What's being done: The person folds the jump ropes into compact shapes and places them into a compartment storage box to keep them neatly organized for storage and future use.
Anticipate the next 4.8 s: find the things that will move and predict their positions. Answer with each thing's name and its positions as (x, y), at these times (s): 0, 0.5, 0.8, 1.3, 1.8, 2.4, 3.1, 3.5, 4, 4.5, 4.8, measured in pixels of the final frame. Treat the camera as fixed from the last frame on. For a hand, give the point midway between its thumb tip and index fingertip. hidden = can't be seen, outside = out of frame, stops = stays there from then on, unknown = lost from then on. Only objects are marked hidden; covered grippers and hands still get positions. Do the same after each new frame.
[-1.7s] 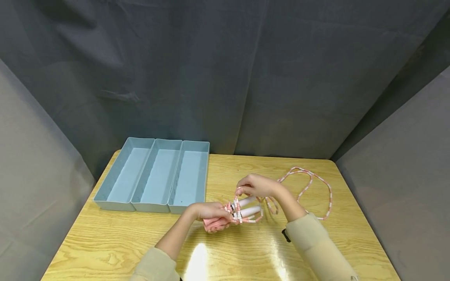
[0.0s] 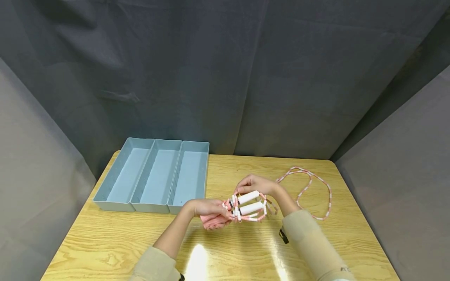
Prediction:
pink and white beaded jump rope: (236, 208) (234, 206) (234, 204) (233, 200) (231, 195) (229, 189) (226, 183) (224, 180) stops
left hand: (236, 219) (235, 217) (236, 215) (234, 213) (234, 208) (233, 202) (231, 196) (230, 193) stops

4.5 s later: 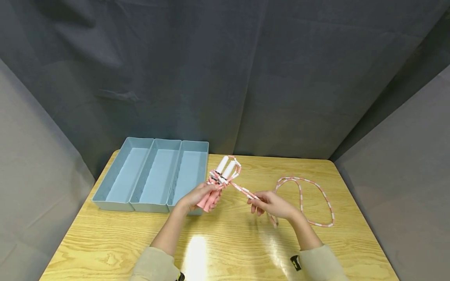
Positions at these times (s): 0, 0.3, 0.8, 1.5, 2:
right hand: (256, 203) (256, 205) (260, 204) (264, 198) unknown

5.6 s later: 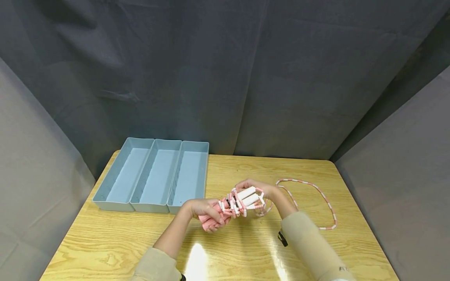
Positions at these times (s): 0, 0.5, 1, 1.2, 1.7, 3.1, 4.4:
pink and white beaded jump rope: hidden (234, 200) (232, 195) (232, 193) (229, 187) (225, 180) (219, 174)

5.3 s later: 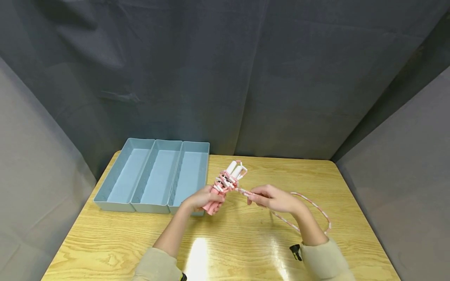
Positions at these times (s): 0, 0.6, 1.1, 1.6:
pink and white beaded jump rope: hidden (235, 199) (237, 209) (238, 212)

